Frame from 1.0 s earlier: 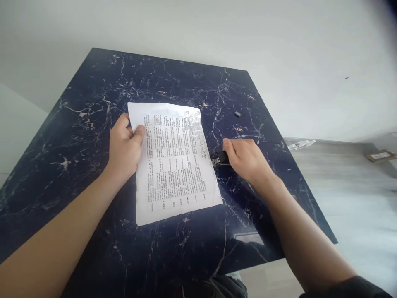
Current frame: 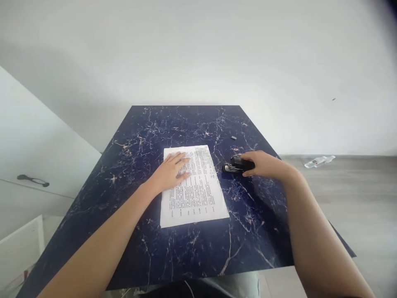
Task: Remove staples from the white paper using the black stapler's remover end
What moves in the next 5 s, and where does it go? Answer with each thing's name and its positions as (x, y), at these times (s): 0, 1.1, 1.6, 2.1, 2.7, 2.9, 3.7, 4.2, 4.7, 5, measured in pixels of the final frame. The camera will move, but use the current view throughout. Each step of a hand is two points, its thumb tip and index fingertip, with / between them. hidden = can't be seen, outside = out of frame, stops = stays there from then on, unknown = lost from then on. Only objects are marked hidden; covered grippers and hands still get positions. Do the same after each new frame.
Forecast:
printed white paper sheets: (192, 185) (203, 211) stops
black stapler with orange button: (238, 166) (193, 173) (193, 172) (196, 162) (204, 165) (201, 170) stops
left hand: (189, 175)/(192, 161) (162, 148)/(178, 157) (161, 149)/(176, 157) (164, 149)/(174, 150) (156, 148)/(159, 145) (159, 148)/(163, 145) (180, 163)/(189, 160) (184, 170)/(190, 165) (184, 171)/(190, 169) (177, 172)/(188, 167)
right hand: (242, 173)/(240, 165) (206, 178)/(200, 173) (199, 181)/(196, 171) (207, 170)/(194, 163) (206, 172)/(204, 163) (205, 177)/(202, 167) (207, 175)/(204, 168) stops

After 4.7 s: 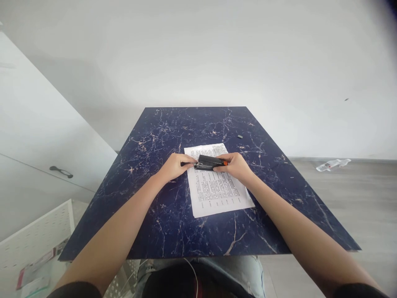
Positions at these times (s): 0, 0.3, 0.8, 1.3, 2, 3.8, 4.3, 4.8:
printed white paper sheets: (216, 180) (216, 180) (216, 180) (242, 178) (250, 183) (161, 186) stops
black stapler with orange button: (210, 163) (210, 163) (210, 165) (239, 164) (245, 167) (162, 170) (162, 170) (158, 170)
small strip of staples: (240, 137) (240, 137) (240, 137) (240, 137) hidden (190, 134) (152, 139) hidden
left hand: (194, 164)/(199, 163) (188, 165)/(197, 161) (199, 163)/(203, 157) (180, 150)/(182, 148) (160, 147)/(160, 142) (121, 148)/(123, 145) stops
right hand: (215, 169)/(212, 162) (216, 170)/(213, 163) (216, 170)/(213, 162) (243, 172)/(239, 162) (232, 156)/(227, 142) (192, 134)/(190, 134) (153, 138)/(153, 137) (159, 177)/(160, 171)

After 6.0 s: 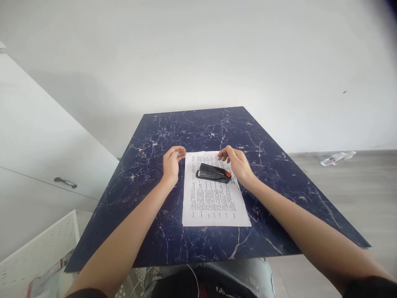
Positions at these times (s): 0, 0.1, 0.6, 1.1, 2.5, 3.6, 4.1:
small silver strip of staples: hidden hidden hidden hidden (197, 162) (241, 147) (239, 143)
left hand: (179, 153)/(185, 151) (182, 151)/(188, 151) (181, 149)/(190, 154) (184, 150)/(190, 152) (183, 147)/(206, 149) (158, 153)/(159, 151) (178, 150)/(180, 150)
right hand: (227, 145)/(219, 158) (222, 149)/(215, 161) (219, 153)/(214, 165) (211, 172)/(207, 167) (203, 171)/(198, 164) (251, 141)/(248, 141) (243, 144)/(241, 142)

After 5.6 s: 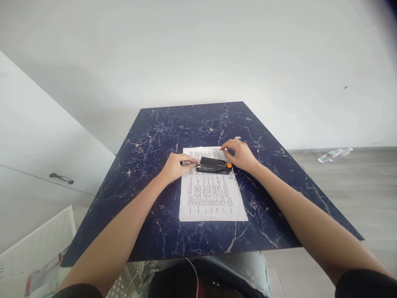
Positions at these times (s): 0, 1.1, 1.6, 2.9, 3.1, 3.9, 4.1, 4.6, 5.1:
printed white paper sheets: (210, 184) (210, 184) (210, 184) (210, 184) (210, 184) (211, 184) (206, 181) (201, 177) (201, 175)
black stapler with orange button: (214, 166) (214, 166) (214, 166) (211, 165) (210, 165) (209, 164) (221, 152) (239, 148) (238, 148)
left hand: (196, 165)/(198, 163) (197, 166)/(198, 165) (197, 166)/(198, 166) (198, 162)/(203, 158) (198, 162)/(202, 159) (188, 156)/(185, 154) (185, 154)/(184, 154) (182, 149)/(182, 147) (180, 148)/(180, 146)
right hand: (225, 151)/(221, 152) (225, 152)/(220, 154) (224, 153)/(219, 154) (213, 172)/(212, 168) (211, 172)/(213, 168) (209, 168)/(207, 161) (221, 156)/(220, 151) (238, 152)/(236, 144) (233, 150)/(236, 148)

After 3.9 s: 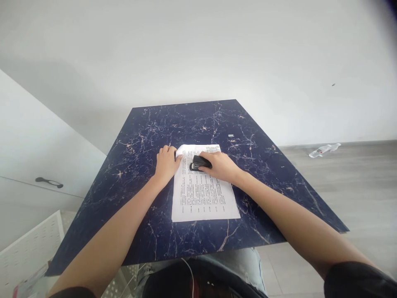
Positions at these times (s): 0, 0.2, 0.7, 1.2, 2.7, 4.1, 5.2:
printed white paper sheets: (203, 183) (198, 181) (193, 177) (193, 175) (193, 174) (191, 170) (193, 174)
black stapler with orange button: (202, 163) (214, 151) (232, 147) (231, 146) (223, 155) (221, 157) (230, 150)
left hand: (181, 156)/(178, 154) (178, 154)/(177, 154) (174, 148)/(174, 147) stops
right hand: (202, 167)/(200, 160) (213, 155)/(213, 150) (230, 150)/(229, 143) (226, 149)/(229, 147) (222, 142)/(232, 154) (221, 144)/(226, 157) (232, 135)/(235, 149)

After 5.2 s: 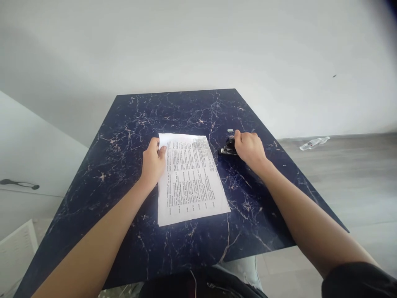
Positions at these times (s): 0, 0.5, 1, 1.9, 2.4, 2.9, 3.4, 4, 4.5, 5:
printed white paper sheets: (189, 177) (191, 184) (197, 183) (250, 185) (203, 183) (145, 183) (141, 184) (200, 180) stops
black stapler with orange button: (230, 147) (176, 170) (189, 169) (244, 168) (197, 170) (138, 171) (133, 174) (193, 168) stops
left hand: (165, 147)/(166, 144) (144, 140)/(146, 138) (130, 140)/(137, 142) (107, 138)/(111, 141) (62, 150)/(61, 154) (31, 157)/(41, 167) (20, 161)/(36, 168) (37, 149)/(47, 159) (156, 137)/(172, 144) (150, 137)/(168, 144)
right hand: (233, 130)/(235, 146) (175, 150)/(183, 168) (196, 177)/(193, 169) (224, 149)/(217, 133) (172, 150)/(172, 134) (118, 151)/(124, 134) (138, 167)/(111, 166) (187, 159)/(172, 156) (208, 166)/(203, 166) (202, 171)/(195, 161)

